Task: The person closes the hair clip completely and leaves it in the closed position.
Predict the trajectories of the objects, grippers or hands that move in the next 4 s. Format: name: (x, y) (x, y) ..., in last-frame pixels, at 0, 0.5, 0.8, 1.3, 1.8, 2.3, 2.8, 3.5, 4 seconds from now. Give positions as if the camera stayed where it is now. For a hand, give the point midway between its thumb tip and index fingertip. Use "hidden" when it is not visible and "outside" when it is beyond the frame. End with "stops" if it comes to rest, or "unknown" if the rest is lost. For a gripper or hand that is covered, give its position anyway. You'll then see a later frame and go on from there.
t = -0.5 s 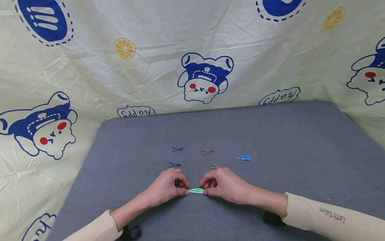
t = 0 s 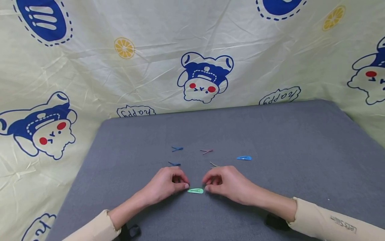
left hand: (196, 185) (205, 173) (209, 171) (216, 165) (216, 164) (215, 164) (209, 164) (200, 163) (195, 160)
right hand: (211, 186) (224, 177) (231, 173) (230, 167) (228, 168) (228, 168) (228, 168) (228, 165) (226, 163)

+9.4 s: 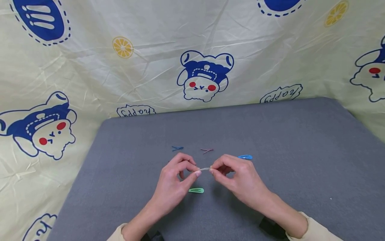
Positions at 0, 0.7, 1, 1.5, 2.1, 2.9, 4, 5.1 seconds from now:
white hair clip: (205, 169) (209, 163) (210, 162) (213, 163) (214, 165) stops
left hand: (207, 173) (211, 166) (211, 164) (213, 166) (215, 167) (215, 166) (215, 166) (210, 166)
right hand: (217, 172) (223, 164) (223, 163) (226, 164) stops

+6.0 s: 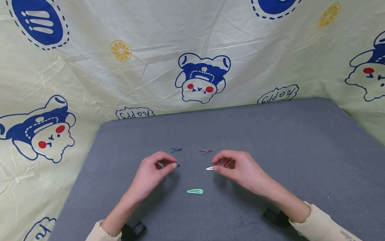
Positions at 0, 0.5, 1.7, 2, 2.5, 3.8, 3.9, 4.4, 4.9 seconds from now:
left hand: (184, 163) (174, 163) (166, 161) stops
right hand: (219, 166) (213, 167) (205, 167) (198, 166) (188, 164) stops

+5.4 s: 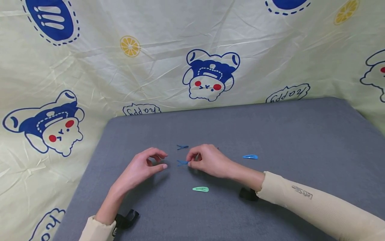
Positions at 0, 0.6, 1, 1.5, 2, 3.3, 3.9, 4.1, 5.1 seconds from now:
blue hair clip: (183, 163) (190, 161) (197, 160) (204, 164) (207, 167) (203, 171) stops
left hand: (174, 161) (178, 161) (182, 163) (188, 166) (192, 169) (208, 173) (206, 172) (206, 173) (204, 174)
right hand: (195, 163) (203, 162) (210, 162) (217, 165) (219, 169) (217, 172) (215, 171) stops

